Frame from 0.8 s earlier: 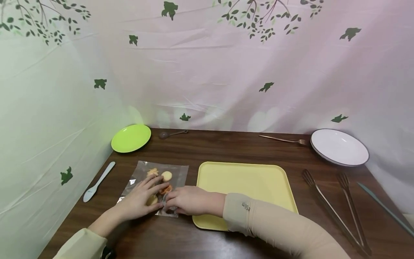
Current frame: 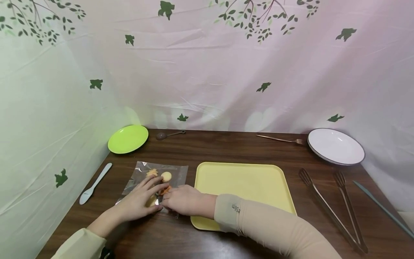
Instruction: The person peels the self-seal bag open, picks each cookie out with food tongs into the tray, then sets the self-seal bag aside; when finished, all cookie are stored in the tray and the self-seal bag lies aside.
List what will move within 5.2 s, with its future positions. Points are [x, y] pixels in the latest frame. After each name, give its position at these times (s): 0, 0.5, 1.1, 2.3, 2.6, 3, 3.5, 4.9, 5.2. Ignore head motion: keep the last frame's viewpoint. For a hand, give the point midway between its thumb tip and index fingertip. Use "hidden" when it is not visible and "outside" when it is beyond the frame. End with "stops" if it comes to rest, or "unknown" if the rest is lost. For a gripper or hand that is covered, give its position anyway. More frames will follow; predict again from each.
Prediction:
clear plastic self-seal bag: [156, 186] [156, 185] [159, 186] [160, 185] [160, 186] [160, 186] [161, 185] [164, 187] [164, 186]
left hand: [167, 197] [168, 196] [169, 196] [168, 197] [169, 196] [169, 196] [169, 197] [166, 186] [163, 186]
right hand: [168, 209] [175, 205] [186, 197] [190, 184] [183, 175] [182, 173] [187, 169] [192, 200] [192, 200]

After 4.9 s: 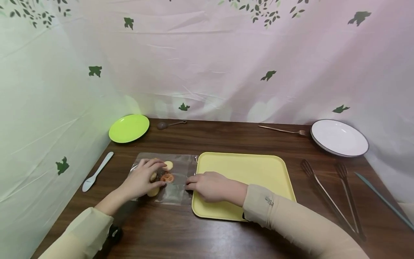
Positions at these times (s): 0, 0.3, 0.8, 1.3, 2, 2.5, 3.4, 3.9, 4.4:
metal food tongs: [337, 198] [337, 198] [337, 198] [337, 198] [337, 198] [337, 198] [332, 188] [294, 171] [233, 177]
left hand: [167, 177] [165, 177] [162, 176] [158, 172] stops
right hand: [194, 191] [193, 191] [193, 191] [193, 191] [254, 184] [342, 183] [346, 196] [307, 179] [246, 180]

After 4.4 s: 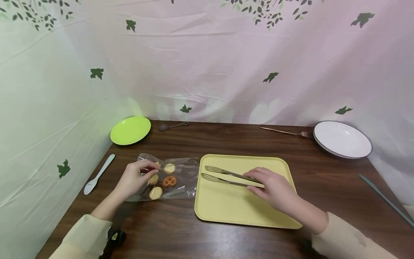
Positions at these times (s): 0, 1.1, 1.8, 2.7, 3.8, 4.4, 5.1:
metal food tongs: [236, 179] [192, 177] [192, 176] [234, 167] [227, 172] [202, 173] [191, 169]
brown pretzel-shaped cookie: [169, 181] [169, 181] [172, 178] [207, 166] [219, 169] stops
right hand: [249, 183] [204, 179] [205, 178] [243, 170] [238, 175] [211, 175] [200, 171]

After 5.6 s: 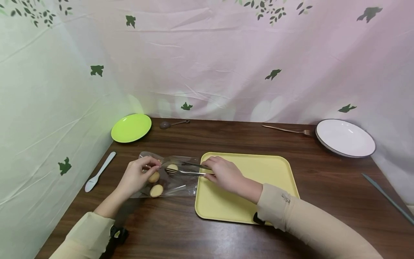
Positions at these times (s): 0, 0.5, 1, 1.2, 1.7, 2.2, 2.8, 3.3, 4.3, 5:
metal food tongs: [195, 170] [214, 171] [253, 170] [264, 172] [267, 173] [232, 172] [202, 175] [180, 174] [188, 173] [218, 173]
round pale cookie: [172, 170] [187, 169] [224, 164] [236, 166] [242, 168] stops
round pale cookie: [154, 177] [154, 177] [154, 177] [154, 177] [154, 177] [154, 177] [154, 177] [154, 177] [163, 176] [192, 173]
right hand: [206, 172] [224, 173] [265, 175] [277, 177] [281, 180] [244, 176] [210, 177] [189, 174] [197, 174] [231, 175]

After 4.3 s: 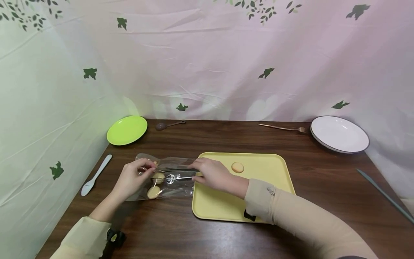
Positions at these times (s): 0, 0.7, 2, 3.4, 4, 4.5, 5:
metal food tongs: [183, 174] [213, 173] [239, 177] [249, 177] [229, 175] [201, 175] [182, 177]
round pale cookie: [158, 177] [187, 174] [212, 174] [215, 178] stops
right hand: [192, 175] [226, 175] [252, 181] [262, 181] [243, 178] [211, 178] [193, 178]

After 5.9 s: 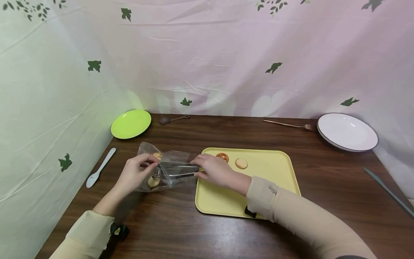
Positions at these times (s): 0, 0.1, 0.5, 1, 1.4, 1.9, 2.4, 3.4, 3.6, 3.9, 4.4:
metal food tongs: [183, 170] [183, 171] [181, 175] [186, 174] [205, 171] [237, 174] [269, 178] [231, 171] [219, 169] [195, 168] [178, 168]
round pale cookie: [153, 181] [153, 181] [154, 183] [160, 180] [177, 176] [208, 175] [238, 175] stops
right hand: [194, 171] [195, 171] [191, 175] [197, 173] [215, 172] [251, 176] [285, 183] [245, 173] [232, 170] [209, 169] [192, 167]

